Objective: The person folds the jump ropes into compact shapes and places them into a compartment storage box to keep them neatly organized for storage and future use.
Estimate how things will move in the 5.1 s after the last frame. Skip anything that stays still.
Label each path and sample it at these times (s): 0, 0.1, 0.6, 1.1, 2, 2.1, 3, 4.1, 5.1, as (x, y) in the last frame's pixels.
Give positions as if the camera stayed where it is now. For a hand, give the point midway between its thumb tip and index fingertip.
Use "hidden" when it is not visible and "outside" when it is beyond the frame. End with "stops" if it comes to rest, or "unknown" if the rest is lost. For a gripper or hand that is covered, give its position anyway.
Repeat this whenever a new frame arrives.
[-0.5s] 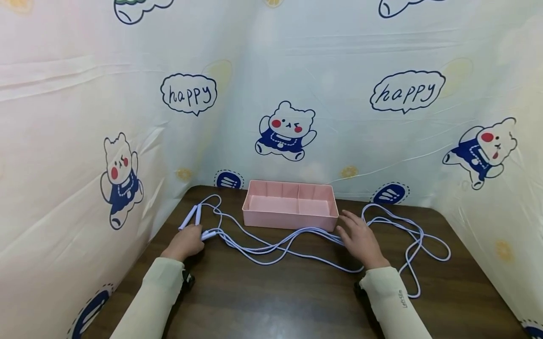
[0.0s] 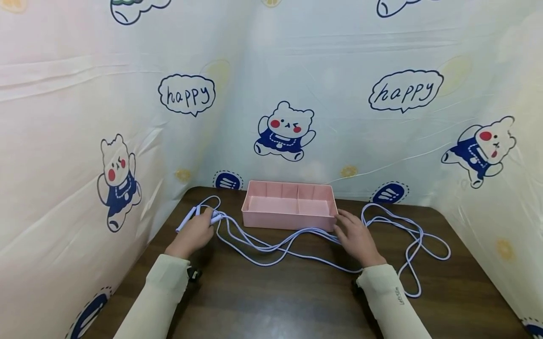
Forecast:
lavender jump rope: (284, 240) (285, 241) (291, 238) (282, 232) (297, 221) (296, 221) (293, 227) (287, 216) (275, 185)
left hand: (203, 222) (208, 218) (249, 221) (259, 223) (282, 235) (282, 236) (288, 242) (277, 235) (251, 196)
right hand: (327, 222) (326, 220) (307, 216) (277, 225) (297, 211) (297, 211) (293, 222) (324, 215) (327, 209)

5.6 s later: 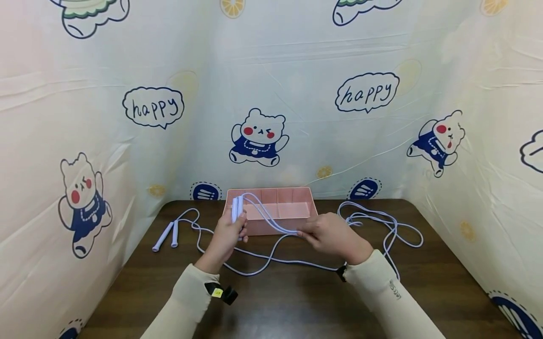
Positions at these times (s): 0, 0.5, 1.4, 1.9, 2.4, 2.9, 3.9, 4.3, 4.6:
lavender jump rope: (257, 205) (263, 220) (271, 238) (277, 246) (268, 229) (274, 231) (275, 229) (273, 238) (277, 246)
left hand: (236, 211) (254, 232) (266, 244) (267, 258) (257, 232) (268, 235) (264, 229) (267, 243) (269, 254)
right hand: (291, 236) (278, 238) (268, 230) (271, 231) (274, 232) (274, 238) (271, 261) (273, 250) (271, 244)

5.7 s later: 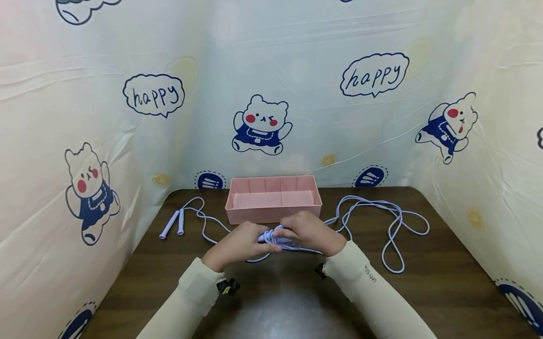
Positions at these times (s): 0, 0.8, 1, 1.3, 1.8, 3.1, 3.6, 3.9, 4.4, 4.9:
lavender jump rope: (273, 237) (279, 231) (279, 228) (273, 222) (262, 211) (277, 234) (267, 221) (261, 209) (263, 207) (272, 224)
left hand: (269, 247) (270, 244) (269, 235) (264, 230) (254, 214) (266, 242) (255, 227) (249, 221) (250, 220) (263, 236)
right hand: (271, 237) (272, 227) (272, 230) (273, 237) (277, 247) (275, 227) (271, 234) (273, 241) (275, 228) (272, 226)

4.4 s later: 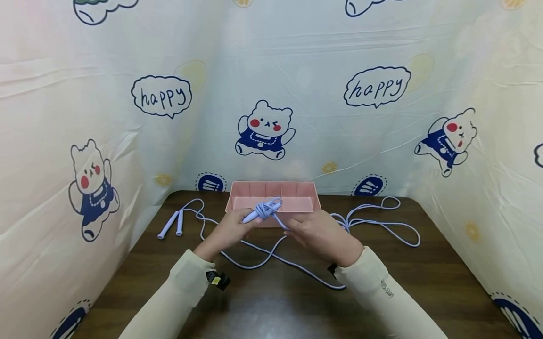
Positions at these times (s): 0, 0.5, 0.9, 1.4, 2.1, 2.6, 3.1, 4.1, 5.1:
lavender jump rope: (265, 210) (273, 228) (283, 237) (277, 231) (261, 210) (253, 202) (260, 207) (270, 229) (273, 232)
left hand: (252, 223) (264, 239) (270, 247) (262, 244) (249, 223) (241, 216) (249, 222) (255, 240) (261, 248)
right hand: (277, 231) (274, 229) (276, 226) (279, 224) (276, 239) (278, 238) (274, 247) (283, 223) (276, 224)

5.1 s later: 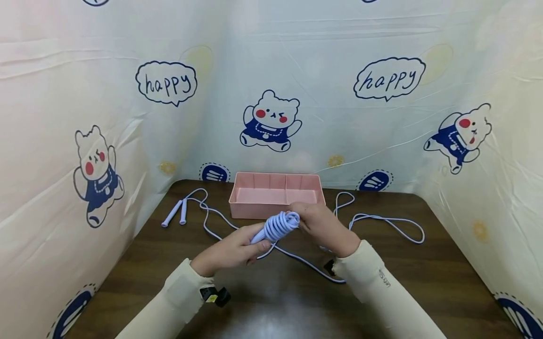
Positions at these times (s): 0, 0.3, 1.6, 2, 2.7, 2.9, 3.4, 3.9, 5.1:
lavender jump rope: (277, 226) (273, 214) (276, 212) (278, 235) (291, 241) (286, 231) (273, 208) (272, 208) (274, 217)
left hand: (265, 242) (260, 232) (261, 225) (270, 240) (270, 255) (270, 244) (261, 221) stops
right hand: (280, 219) (273, 219) (275, 229) (273, 227) (275, 224) (273, 226) (264, 226) (271, 239) (276, 233)

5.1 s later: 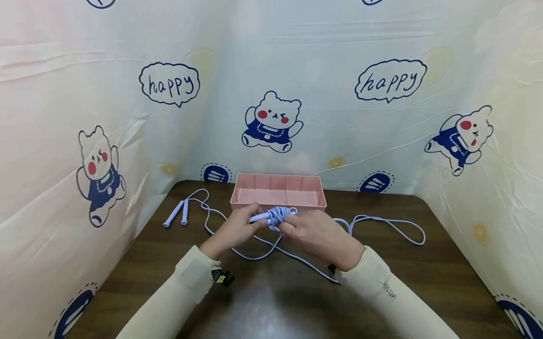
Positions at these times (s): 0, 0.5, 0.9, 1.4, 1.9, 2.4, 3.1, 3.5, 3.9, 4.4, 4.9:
lavender jump rope: (276, 217) (289, 238) (289, 244) (291, 247) (281, 218) (274, 197) (271, 194) (267, 194) (266, 190) (260, 182) (285, 220)
left hand: (258, 220) (269, 242) (270, 247) (270, 250) (262, 228) (254, 207) (250, 202) (247, 201) (247, 196) (240, 189) (263, 222)
right hand: (278, 232) (276, 225) (279, 220) (276, 217) (275, 219) (267, 217) (271, 237) (270, 236) (272, 237) (276, 232) (283, 211)

